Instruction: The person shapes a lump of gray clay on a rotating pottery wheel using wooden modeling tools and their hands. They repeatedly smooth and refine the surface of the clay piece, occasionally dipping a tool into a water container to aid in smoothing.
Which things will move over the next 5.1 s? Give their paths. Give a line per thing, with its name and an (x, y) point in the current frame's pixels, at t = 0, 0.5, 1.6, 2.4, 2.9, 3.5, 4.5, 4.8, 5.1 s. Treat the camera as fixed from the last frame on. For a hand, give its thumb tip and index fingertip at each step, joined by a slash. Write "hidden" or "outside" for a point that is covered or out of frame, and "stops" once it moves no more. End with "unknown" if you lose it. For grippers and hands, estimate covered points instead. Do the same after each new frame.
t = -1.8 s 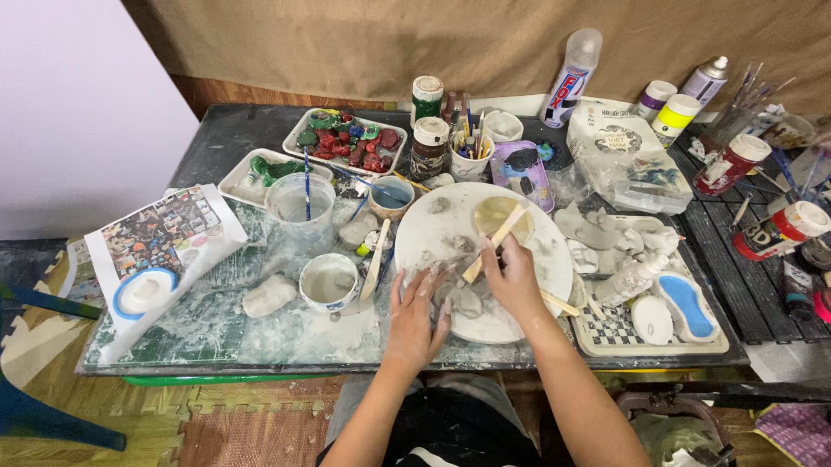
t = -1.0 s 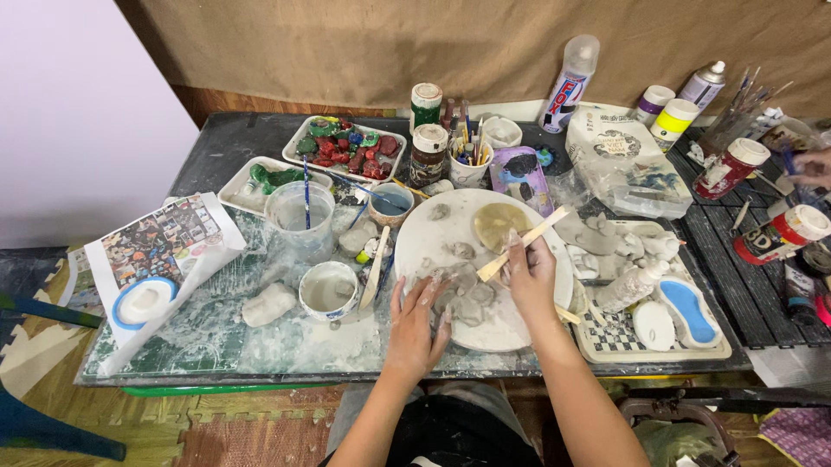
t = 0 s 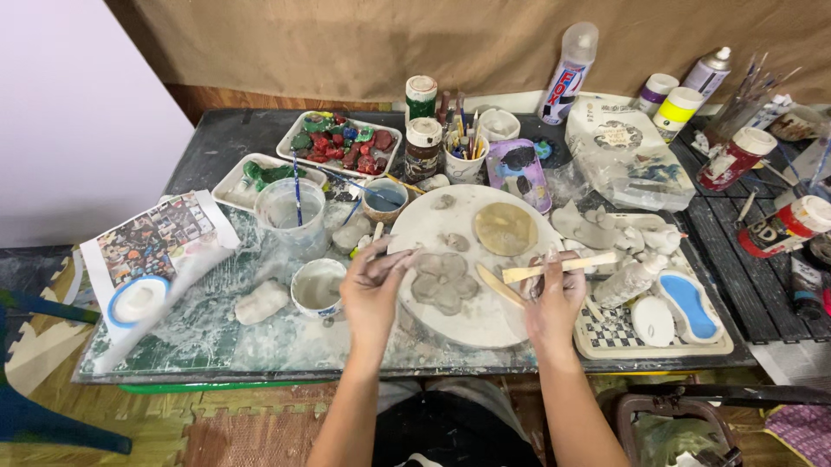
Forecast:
flat-tipped wooden modeling spatula: (558, 266) (577, 272) (566, 265) (530, 293) (513, 294) (532, 282) stops
flower-shaped gray clay piece: (443, 282) (443, 282) (443, 282) (441, 293) (445, 296) (444, 296) (449, 299) (451, 301) (455, 298)
left hand: (405, 262)/(390, 237) (501, 306)/(510, 284) (485, 337)/(487, 304) (439, 324)/(430, 273) (443, 330)/(432, 276) (447, 328)/(440, 283) (458, 337)/(448, 294) (459, 341)/(457, 291) (458, 335)/(455, 291)
right hand: (554, 254)/(548, 266) (580, 261)/(574, 258) (563, 254)/(557, 256) (500, 293)/(504, 282) (487, 296)/(491, 293) (510, 279)/(512, 282) stops

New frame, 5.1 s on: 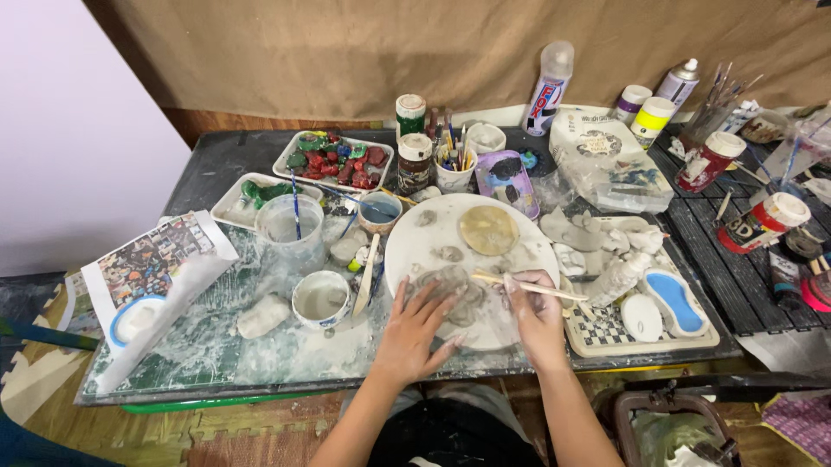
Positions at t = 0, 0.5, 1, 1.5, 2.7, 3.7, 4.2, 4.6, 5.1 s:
flat-tipped wooden modeling spatula: (528, 285) (534, 294) (571, 281) (512, 271) (508, 250) stops
left hand: (457, 339)/(452, 295) (429, 321)/(437, 290) (406, 306)/(409, 296) (407, 309)/(404, 305) (405, 282)/(414, 273) (413, 293)/(419, 280) (424, 311)/(422, 257) (409, 267)/(433, 234) (432, 298)/(447, 230)
right hand: (509, 283)/(510, 283) (513, 292)/(516, 283) (574, 282)/(568, 278) (528, 287)/(526, 271) (516, 285)/(517, 268) (504, 304)/(506, 293) (486, 316)/(487, 300) (455, 326)/(456, 290) (481, 346)/(475, 267)

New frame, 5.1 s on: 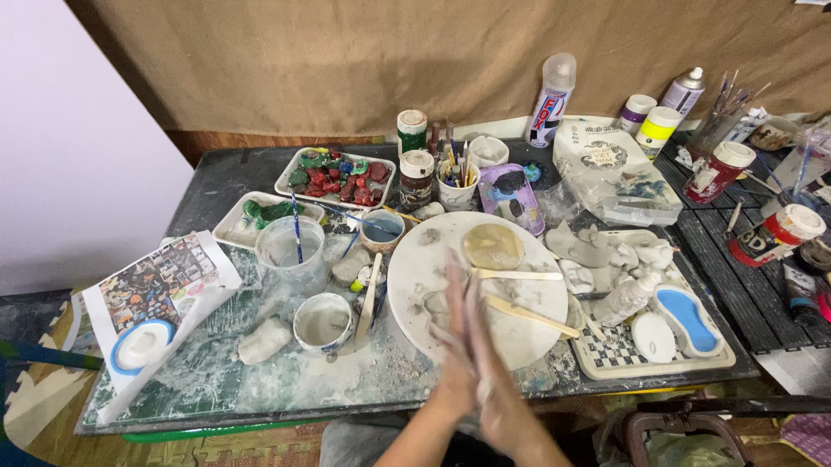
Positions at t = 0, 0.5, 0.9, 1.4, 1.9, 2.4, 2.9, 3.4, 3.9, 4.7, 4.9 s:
left hand: (438, 330)/(452, 257) (398, 299)/(417, 235) (403, 287)/(433, 240) (403, 290)/(430, 240) (390, 294)/(420, 240) (377, 304)/(427, 245) (363, 338)/(385, 250) (345, 330)/(368, 247) (359, 300)/(404, 244) (422, 332)/(426, 310) (428, 333)/(430, 312)
right hand: (490, 380)/(481, 294) (462, 421)/(451, 332) (474, 404)/(467, 337) (461, 398)/(495, 326) (450, 395)/(488, 326) (462, 353)/(497, 312) (459, 375)/(494, 312) (462, 389)/(487, 326) (466, 350)/(475, 318) (477, 318)/(476, 294) (471, 319)/(466, 286)

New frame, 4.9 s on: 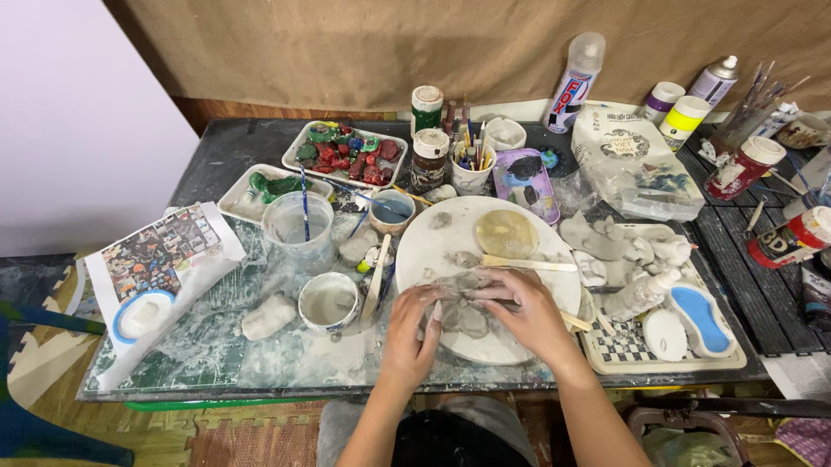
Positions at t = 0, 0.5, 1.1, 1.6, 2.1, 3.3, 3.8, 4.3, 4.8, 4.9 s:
left hand: (436, 316)/(440, 295) (436, 319)/(443, 297) (438, 323)/(441, 298) (441, 323)/(442, 299) (448, 334)/(446, 300) (449, 339)/(432, 295) (460, 328)/(426, 285) (443, 318)/(414, 277) (443, 323)/(422, 281) (445, 325)/(425, 281)
right hand: (482, 304)/(478, 270) (481, 315)/(484, 274) (486, 333)/(475, 310) (481, 333)/(472, 308) (499, 333)/(477, 300) (486, 337)/(467, 305) (363, 340)/(364, 306) (374, 348)/(372, 320) (482, 331)/(487, 321) (481, 335)/(485, 321)

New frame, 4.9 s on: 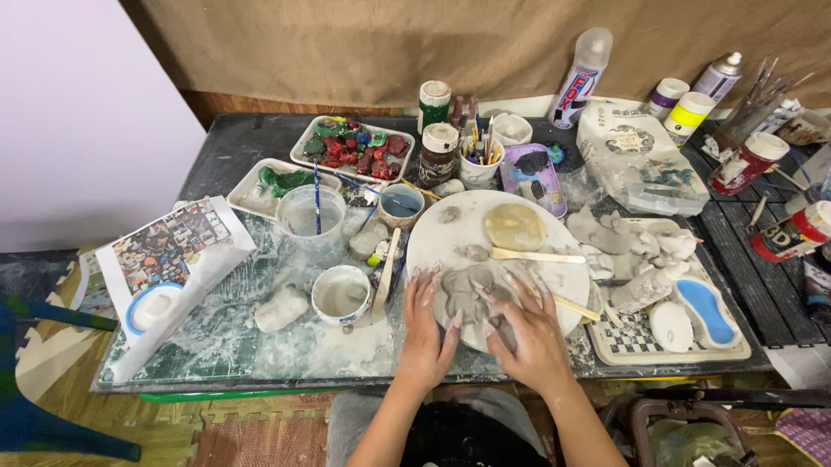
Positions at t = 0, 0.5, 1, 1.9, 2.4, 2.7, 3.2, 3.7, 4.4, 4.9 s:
left hand: (457, 321)/(437, 277) (456, 321)/(436, 279) (458, 322)/(439, 280) (459, 325)/(442, 286) (459, 326)/(441, 287) (463, 329)/(443, 290) (462, 332)/(441, 287) (464, 342)/(443, 293) (464, 332)/(447, 291) (467, 334)/(449, 292)
right hand: (492, 331)/(497, 317) (501, 334)/(504, 306) (504, 330)/(503, 301) (495, 341)/(506, 309) (499, 330)/(501, 298) (328, 355)/(331, 302) (336, 338)/(336, 296) (412, 351)/(416, 305) (488, 337)/(501, 325) (498, 333)/(507, 328)

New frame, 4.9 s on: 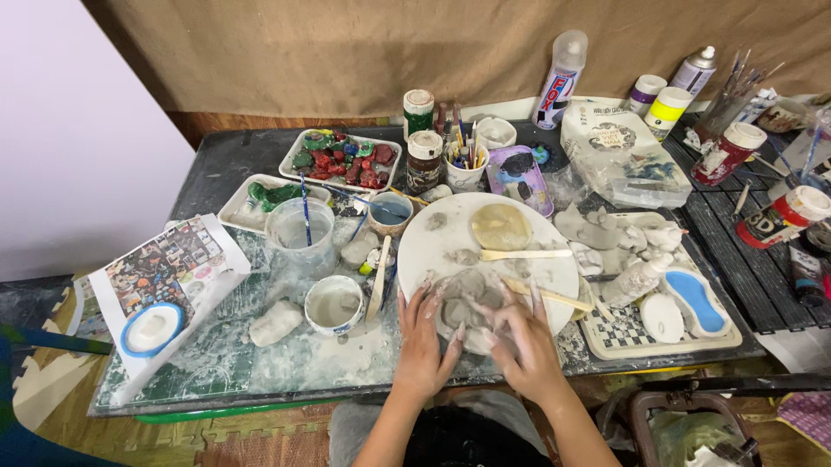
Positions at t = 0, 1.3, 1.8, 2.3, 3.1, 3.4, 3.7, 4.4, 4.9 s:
pointed wooden modeling knife: (548, 294) (548, 294) (548, 294) (571, 288) (560, 321) (557, 314) (538, 328) (540, 332) (537, 336)
left hand: (460, 333)/(440, 293) (476, 347)/(462, 300) (481, 350)/(454, 303) (457, 322)/(432, 286) (475, 307)/(486, 290) (444, 313)/(440, 283) (463, 328)/(456, 288) (477, 337)/(459, 294) (484, 348)/(461, 298)
right hand: (490, 331)/(499, 325) (486, 341)/(495, 329) (543, 302)/(549, 273) (567, 306)/(569, 290) (552, 316)/(538, 319) (547, 308)/(539, 313) (528, 326)/(524, 333) (522, 325)/(518, 334) (523, 331)/(522, 339)

